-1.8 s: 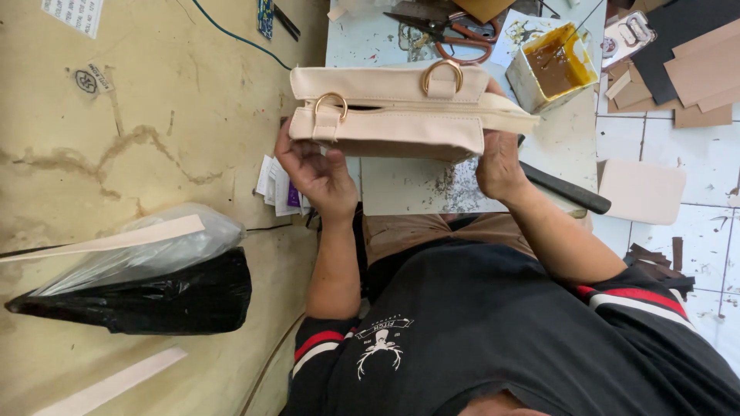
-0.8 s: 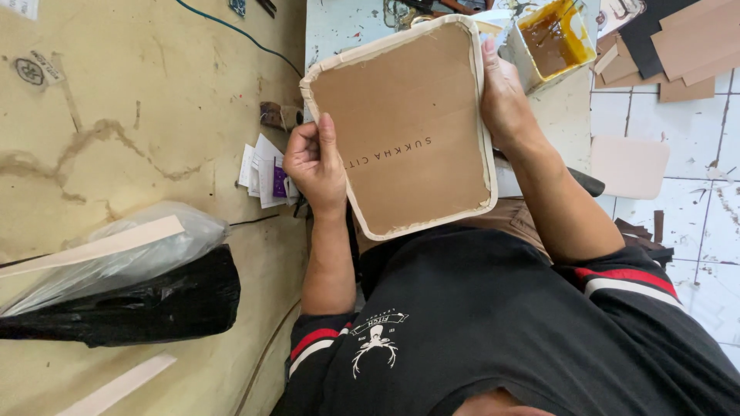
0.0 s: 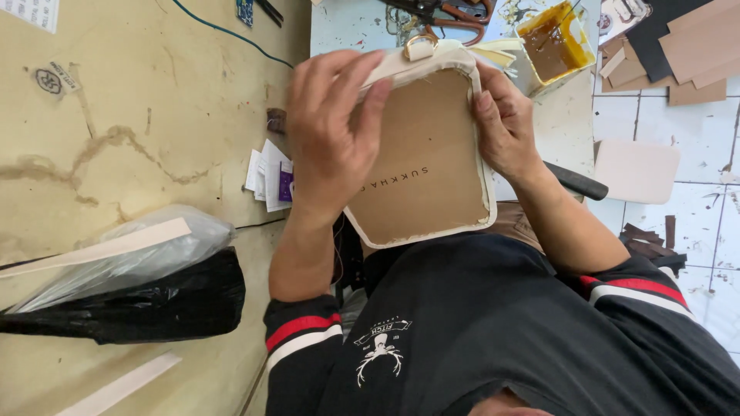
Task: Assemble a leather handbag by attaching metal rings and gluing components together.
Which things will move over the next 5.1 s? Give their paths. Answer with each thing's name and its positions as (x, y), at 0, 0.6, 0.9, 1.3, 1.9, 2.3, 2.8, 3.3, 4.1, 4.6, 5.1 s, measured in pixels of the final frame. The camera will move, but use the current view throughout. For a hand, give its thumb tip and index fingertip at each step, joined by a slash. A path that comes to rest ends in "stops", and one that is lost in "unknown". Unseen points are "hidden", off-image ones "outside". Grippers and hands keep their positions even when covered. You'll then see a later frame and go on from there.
cream leather handbag with gold rings: (410, 148) (409, 172) (405, 174) (406, 177) (406, 174) (409, 175) (413, 177) stops
left hand: (383, 81)/(372, 57) (405, 87)/(410, 97) (399, 96)/(403, 102) (404, 100)/(407, 103) (407, 102)/(406, 102) (407, 106)/(406, 106) (412, 105)/(411, 108) (423, 101)/(426, 96) (423, 100)/(426, 96) (403, 105)/(405, 107) (411, 106)/(406, 107)
right hand: (483, 96)/(466, 58) (444, 109)/(438, 87) (438, 111)/(432, 93) (439, 112)/(435, 103) (436, 109)/(431, 103) (438, 111)/(434, 108) (441, 113)/(435, 115) (444, 114)/(441, 123) stops

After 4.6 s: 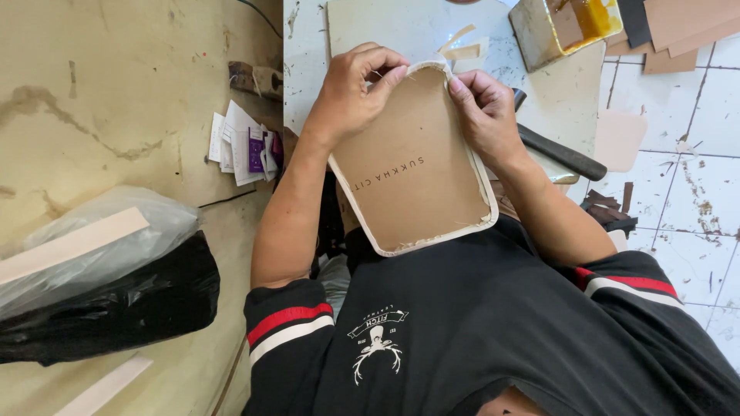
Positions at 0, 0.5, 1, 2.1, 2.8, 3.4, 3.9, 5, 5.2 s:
cream leather handbag with gold rings: (412, 159) (412, 161) (404, 157) (403, 147) (415, 61) (414, 71) (411, 82) (407, 81) (405, 73)
left hand: (405, 70)/(407, 72) (413, 71)/(406, 72) (334, 85)/(345, 83) (358, 77)/(344, 63) (349, 121)/(307, 95) (373, 127)/(330, 134) (357, 142)/(331, 131) (322, 157)/(288, 134) (315, 152)/(295, 132)
right hand: (453, 82)/(448, 94) (452, 83)/(447, 95) (455, 81)/(454, 97) (463, 82)/(467, 98) (489, 63)/(497, 33) (479, 93)/(498, 77) (490, 100)/(499, 81) (482, 122)/(515, 52) (495, 107)/(515, 57)

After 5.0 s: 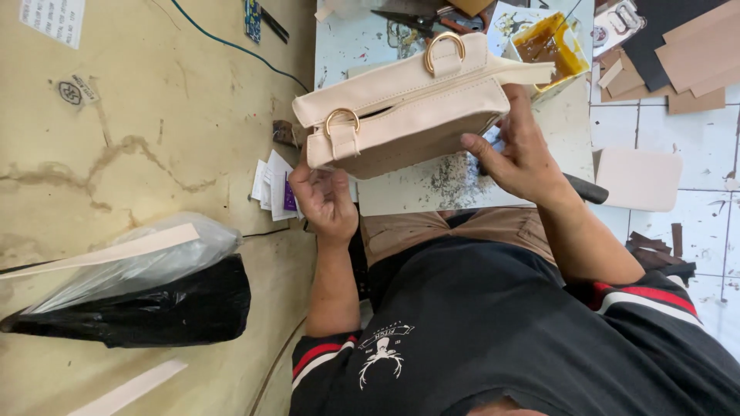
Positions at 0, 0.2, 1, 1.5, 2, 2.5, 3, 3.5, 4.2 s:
cream leather handbag with gold rings: (402, 110) (402, 106) (388, 113) (399, 110) (402, 109) (405, 112) (395, 109) (395, 104) (427, 136)
left hand: (337, 176)/(311, 157) (334, 175)/(319, 159) (324, 166)/(315, 162) (293, 156)/(279, 120) (394, 66)/(384, 68) (407, 61)/(395, 75) (266, 119)/(259, 61) (304, 171)/(312, 135) (310, 180)/(321, 143)
right hand: (467, 139)/(485, 81) (475, 125)/(486, 85) (459, 136)/(467, 123) (468, 141)/(466, 81) (469, 139)/(466, 98) (466, 135)/(476, 112) (461, 121)/(473, 122) (471, 116)/(469, 88) (496, 121)/(497, 87)

